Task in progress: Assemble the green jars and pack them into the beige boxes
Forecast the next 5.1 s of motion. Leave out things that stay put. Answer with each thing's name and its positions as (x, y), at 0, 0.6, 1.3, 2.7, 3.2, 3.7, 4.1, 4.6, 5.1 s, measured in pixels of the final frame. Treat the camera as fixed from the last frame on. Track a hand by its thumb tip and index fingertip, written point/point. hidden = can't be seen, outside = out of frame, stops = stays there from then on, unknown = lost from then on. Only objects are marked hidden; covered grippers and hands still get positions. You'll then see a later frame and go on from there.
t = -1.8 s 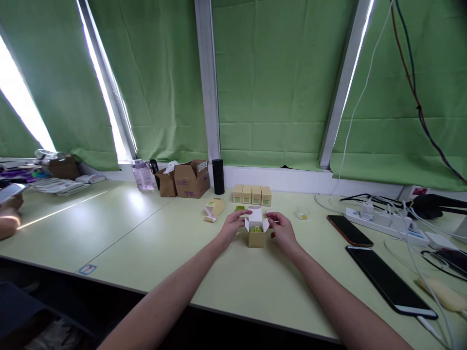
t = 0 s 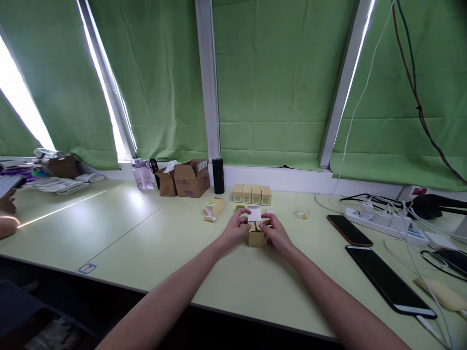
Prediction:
left hand: (253, 227)/(250, 215) (254, 226)/(247, 211) (255, 226)/(252, 223) (251, 230)/(251, 231) (250, 232)/(252, 233) (251, 232)/(250, 236) (249, 225)/(252, 227) (244, 219)/(246, 229) (245, 222)/(248, 230)
right hand: (258, 224)/(261, 219) (258, 224)/(260, 219) (263, 225)/(261, 219) (264, 233)/(263, 233) (264, 233)/(264, 236) (265, 236)/(265, 239) (265, 236)/(262, 231) (272, 226)/(269, 219) (272, 229)/(266, 219)

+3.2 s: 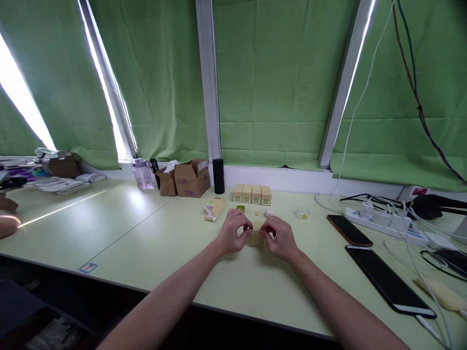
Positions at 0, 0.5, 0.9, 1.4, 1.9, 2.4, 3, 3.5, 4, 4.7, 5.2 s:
small beige box: (255, 235) (255, 234) (255, 235) (258, 233) (257, 232) (257, 232) (257, 231) (272, 206) (278, 203) (277, 199) (275, 197)
left hand: (250, 232)/(252, 232) (251, 232)/(250, 235) (249, 225)/(252, 227) (244, 219)/(246, 229) (245, 222)/(248, 230) (244, 229)/(248, 232) (241, 225)/(243, 228) (242, 227)/(245, 229) stops
right hand: (264, 233)/(264, 235) (265, 235)/(265, 238) (265, 236)/(261, 230) (272, 226)/(269, 219) (272, 229)/(266, 219) (274, 234)/(270, 226) (262, 240)/(262, 219) (277, 212)/(275, 201) (278, 205)/(281, 196) (280, 211)/(279, 202) (275, 209)/(272, 199)

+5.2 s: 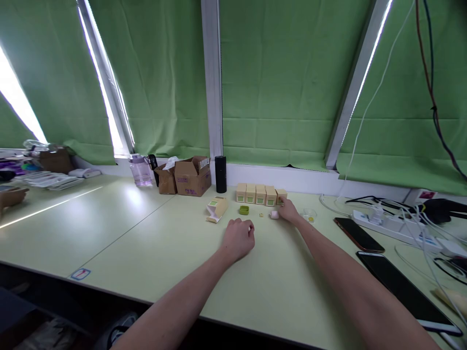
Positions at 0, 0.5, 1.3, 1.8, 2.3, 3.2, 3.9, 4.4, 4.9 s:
small green jar: (244, 210) (244, 210) (244, 210) (244, 210) (245, 208) (256, 220) (258, 216) (256, 220) (264, 218)
left hand: (249, 230)/(252, 233) (249, 230)/(252, 233) (251, 232)/(254, 234) (244, 217)/(242, 206) (245, 214)/(245, 205) (257, 227)/(260, 214) (256, 212)/(254, 219) (253, 208)/(252, 227) (252, 222)/(257, 209)
right hand: (279, 209)/(277, 199) (281, 206)/(277, 199) (287, 217)/(284, 210) (284, 228)/(278, 224) (283, 229)/(277, 225) (272, 226)/(261, 223) (270, 224)/(262, 222) (263, 228)/(259, 210) (267, 226)/(267, 214)

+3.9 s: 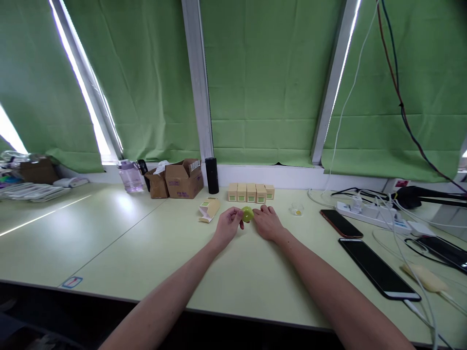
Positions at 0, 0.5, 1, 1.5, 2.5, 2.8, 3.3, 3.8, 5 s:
small green jar: (247, 214) (245, 217) (252, 215) (249, 220) (241, 211) (242, 211) (244, 215) (247, 218) (251, 223)
small yellow loop: hidden hidden hidden hidden (255, 217) (259, 224) (262, 213) (263, 212) (255, 222)
left hand: (244, 210)/(244, 217) (242, 206)/(241, 225) (242, 220)/(245, 207) (246, 227)/(253, 215) (245, 220)/(238, 206) (246, 221)/(238, 207) (248, 225)/(242, 210) (250, 228)/(246, 212) (254, 232)/(253, 217)
right hand: (260, 221)/(253, 220) (252, 224)/(248, 208) (255, 222)/(255, 211) (253, 221)/(251, 214) (262, 222)/(254, 220) (260, 220)/(260, 223) (264, 213)/(262, 211) (267, 209)/(263, 215) (261, 222)/(255, 221)

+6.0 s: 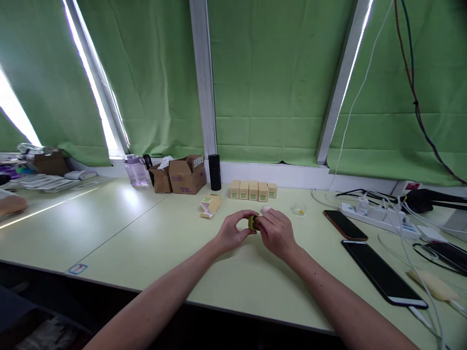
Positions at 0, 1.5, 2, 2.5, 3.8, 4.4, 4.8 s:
left hand: (254, 231)/(257, 215) (251, 219)/(250, 222) (250, 218)/(249, 223) (250, 218)/(248, 223) stops
right hand: (260, 220)/(256, 224) (261, 225)/(254, 213) stops

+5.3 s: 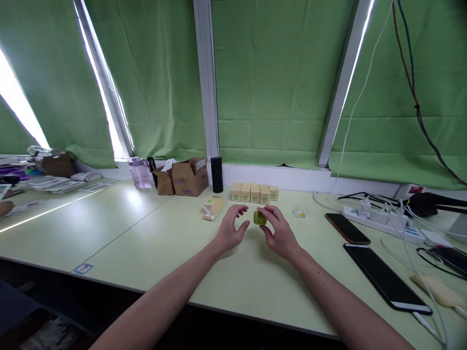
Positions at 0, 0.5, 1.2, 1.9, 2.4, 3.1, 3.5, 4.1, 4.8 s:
small green jar: (259, 218) (255, 220) (255, 220) (254, 219) (255, 218) (257, 220) (257, 223) (247, 209) (247, 213)
left hand: (248, 221)/(248, 211) (252, 225)/(255, 212) (251, 225)/(255, 212) (251, 224)/(255, 212) (252, 225)/(255, 209) (253, 227)/(256, 210) (257, 231)/(259, 215) (248, 215)/(248, 206) (249, 222)/(246, 207)
right hand: (265, 226)/(258, 209) (263, 225)/(255, 220) (262, 225)/(253, 219) (262, 224)/(253, 222) (262, 225)/(253, 218) (266, 212)/(263, 222) (264, 213)/(261, 225) (275, 218)/(273, 214) (268, 205)/(270, 205)

